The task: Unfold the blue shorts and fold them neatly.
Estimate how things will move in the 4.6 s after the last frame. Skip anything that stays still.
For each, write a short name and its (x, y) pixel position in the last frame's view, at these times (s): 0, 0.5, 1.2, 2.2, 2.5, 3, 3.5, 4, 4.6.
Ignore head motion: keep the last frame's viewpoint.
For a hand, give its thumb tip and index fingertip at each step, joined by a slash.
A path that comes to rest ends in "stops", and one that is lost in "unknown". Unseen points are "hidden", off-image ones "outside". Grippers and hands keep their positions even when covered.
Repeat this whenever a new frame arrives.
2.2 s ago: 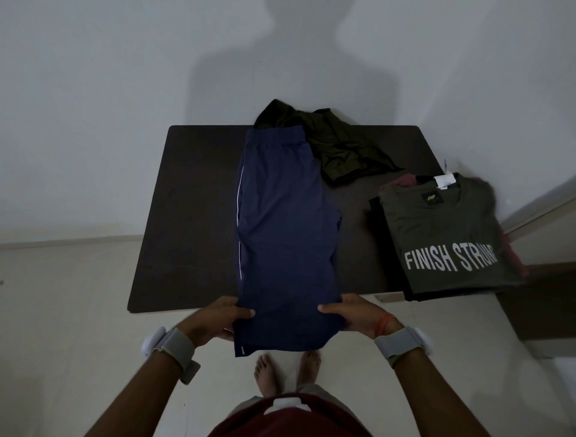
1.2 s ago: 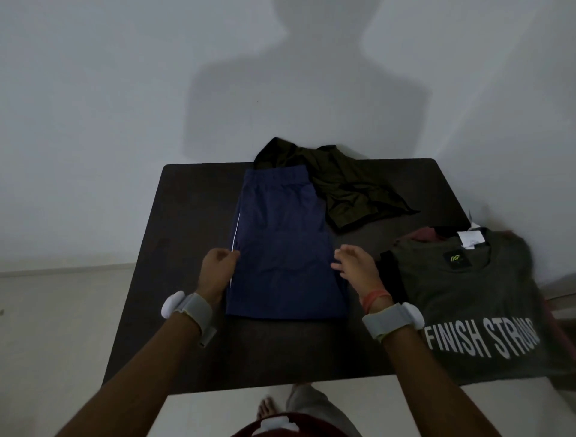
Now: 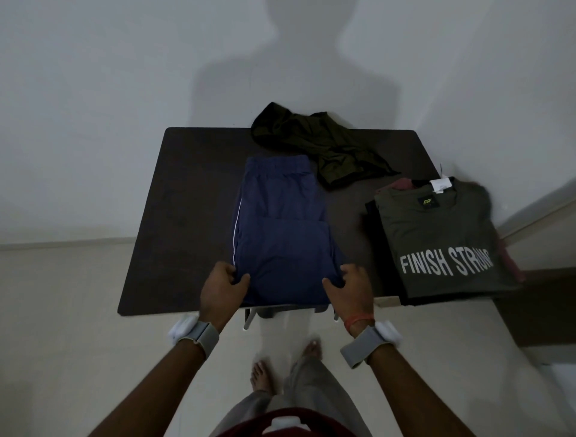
blue shorts: (284, 232) (291, 236) (292, 235) (293, 239) (291, 240) (289, 237) (281, 244) (281, 215) (281, 212)
left hand: (248, 277)/(236, 277) (250, 278)/(244, 283) (256, 276)/(251, 281) (251, 305)/(241, 285) (261, 325)/(261, 292) (245, 304)/(253, 300) (243, 242)/(239, 246) (249, 183)/(245, 188) (266, 210)/(250, 194)
right hand: (324, 282)/(339, 275) (323, 281)/(333, 266) (323, 280)/(334, 288) (327, 295)/(341, 282) (322, 324)/(320, 283) (332, 300)/(327, 295) (326, 234)/(331, 241) (318, 181)/(322, 183) (296, 215)/(304, 193)

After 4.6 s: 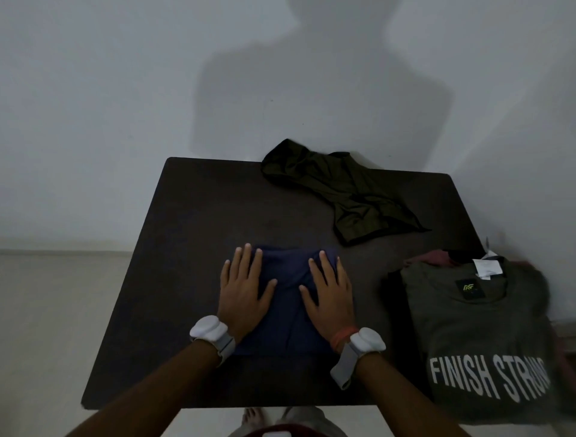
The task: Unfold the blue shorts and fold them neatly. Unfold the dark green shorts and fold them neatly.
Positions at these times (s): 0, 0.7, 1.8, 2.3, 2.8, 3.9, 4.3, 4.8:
blue shorts: (285, 300) (290, 297) (275, 255) (230, 203) (221, 186) stops
dark green shorts: (344, 189) (344, 189) (344, 189) (344, 189) (344, 189) (307, 247) (294, 283) (288, 322)
left hand: (269, 278)/(251, 253) (252, 250)/(246, 253) (267, 257)/(256, 230) (223, 206)/(214, 184) (214, 188)/(205, 168) (284, 258)/(282, 266) (258, 302)/(254, 306) outside/(259, 390)
right hand: (304, 284)/(315, 257) (341, 260)/(347, 256) (284, 252)/(290, 227) (239, 202)/(246, 181) (235, 184)/(239, 168) (294, 268)/(287, 266) (307, 317)/(308, 301) (306, 418)/(314, 373)

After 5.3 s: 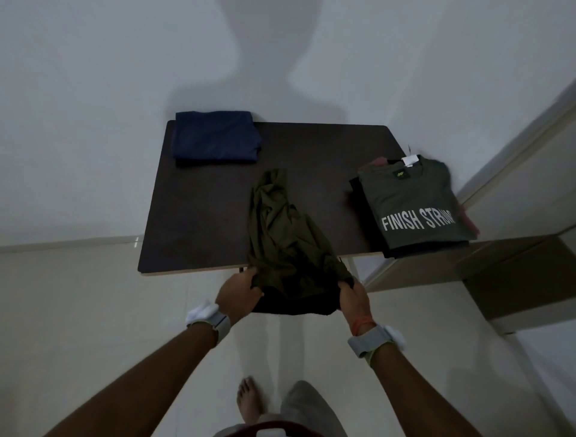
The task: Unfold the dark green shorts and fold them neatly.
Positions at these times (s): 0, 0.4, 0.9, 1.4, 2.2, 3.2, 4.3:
dark green shorts: (290, 252) (291, 331) outside (315, 411) (300, 413) outside outside
left hand: (258, 287)/(259, 279) (266, 350)/(268, 364) (254, 413)/(264, 389) (263, 408)/(248, 432) (212, 403)/(221, 390) outside outside
right hand: (341, 286)/(334, 280) (369, 353)/(355, 338) (401, 401)/(395, 392) (388, 417)/(387, 402) (403, 418)/(400, 412) (408, 432)/(395, 419) (411, 408)/(383, 407)

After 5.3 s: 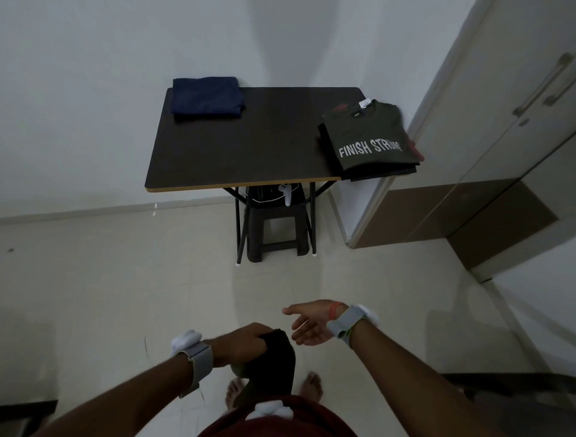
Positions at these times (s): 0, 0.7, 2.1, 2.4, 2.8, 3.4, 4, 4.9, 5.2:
dark green shorts: (273, 365) (283, 343) (281, 231) (297, 190) (305, 188) (283, 193) (260, 164) (283, 188) (283, 212)
left hand: (261, 348)/(277, 352) (292, 320)/(296, 334) (269, 202)/(274, 195) (270, 132)/(273, 128) (284, 123)/(277, 122) (274, 87)/(270, 92) (273, 40)/(270, 45) (206, 115)/(209, 121) (213, 141)/(216, 145)
right hand: (282, 313)/(295, 331) (296, 299)/(303, 299) (297, 188)/(304, 199) (304, 129)/(296, 135) (291, 104)/(296, 116) (305, 138)/(307, 132) (297, 179)/(300, 168) (333, 141)/(340, 148) (327, 149)/(331, 159)

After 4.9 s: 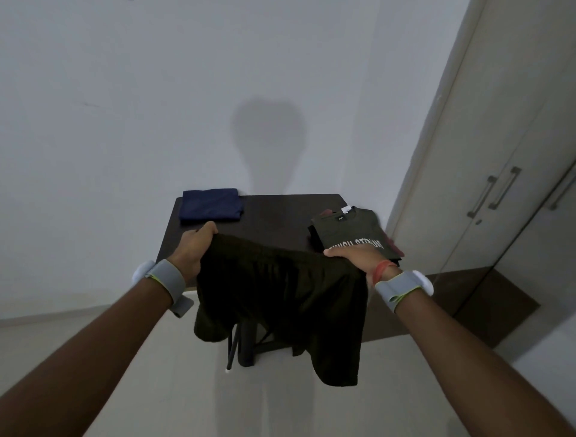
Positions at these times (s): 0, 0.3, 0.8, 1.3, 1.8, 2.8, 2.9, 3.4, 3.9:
dark green shorts: (286, 293) (286, 315) (282, 320) (276, 319) (264, 327) (259, 296) (256, 292) (274, 311) (282, 309)
left hand: (222, 233)/(223, 237) (224, 252)/(226, 255) (285, 262)/(281, 268) (275, 258)/(279, 265) (274, 259)/(269, 273) (252, 247)/(255, 235) (255, 245)/(259, 235) (256, 277)/(259, 267) (257, 285)/(260, 281)
right hand: (326, 251)/(333, 256) (322, 257)/(326, 264) (288, 269)/(290, 255) (271, 283)/(276, 254) (265, 276)/(273, 247) (313, 242)/(308, 230) (315, 242)/(311, 231) (308, 262)/(309, 255) (309, 268)/(309, 264)

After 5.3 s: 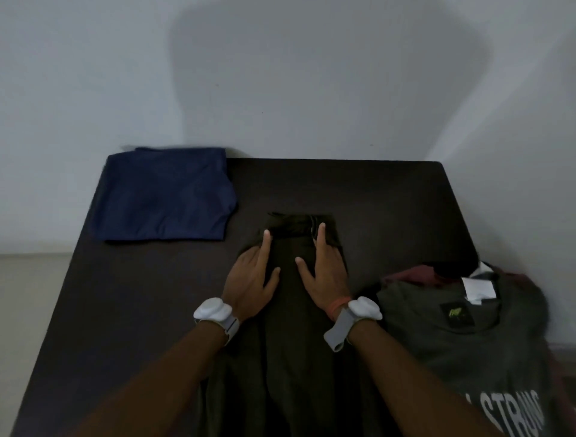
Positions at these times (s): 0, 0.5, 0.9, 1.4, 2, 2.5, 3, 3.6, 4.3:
dark green shorts: (290, 329) (288, 270) (288, 259) (282, 266) (283, 275) (286, 292) (284, 300) (289, 292) (295, 244)
left hand: (277, 265)/(263, 229) (279, 212)/(276, 189) (285, 253)/(282, 230) (243, 324)/(219, 300) (217, 330)/(205, 323) (231, 354)/(217, 352) (242, 294)/(221, 286) (271, 207)/(259, 202) (269, 172)/(271, 158)
right hand: (298, 255)/(326, 221) (298, 205)/(301, 187) (299, 229)/(310, 210) (316, 315)/(322, 315) (340, 340)/(356, 328) (334, 357)/(349, 348) (324, 298)/(329, 294) (326, 204)/(348, 203) (347, 173)/(342, 169)

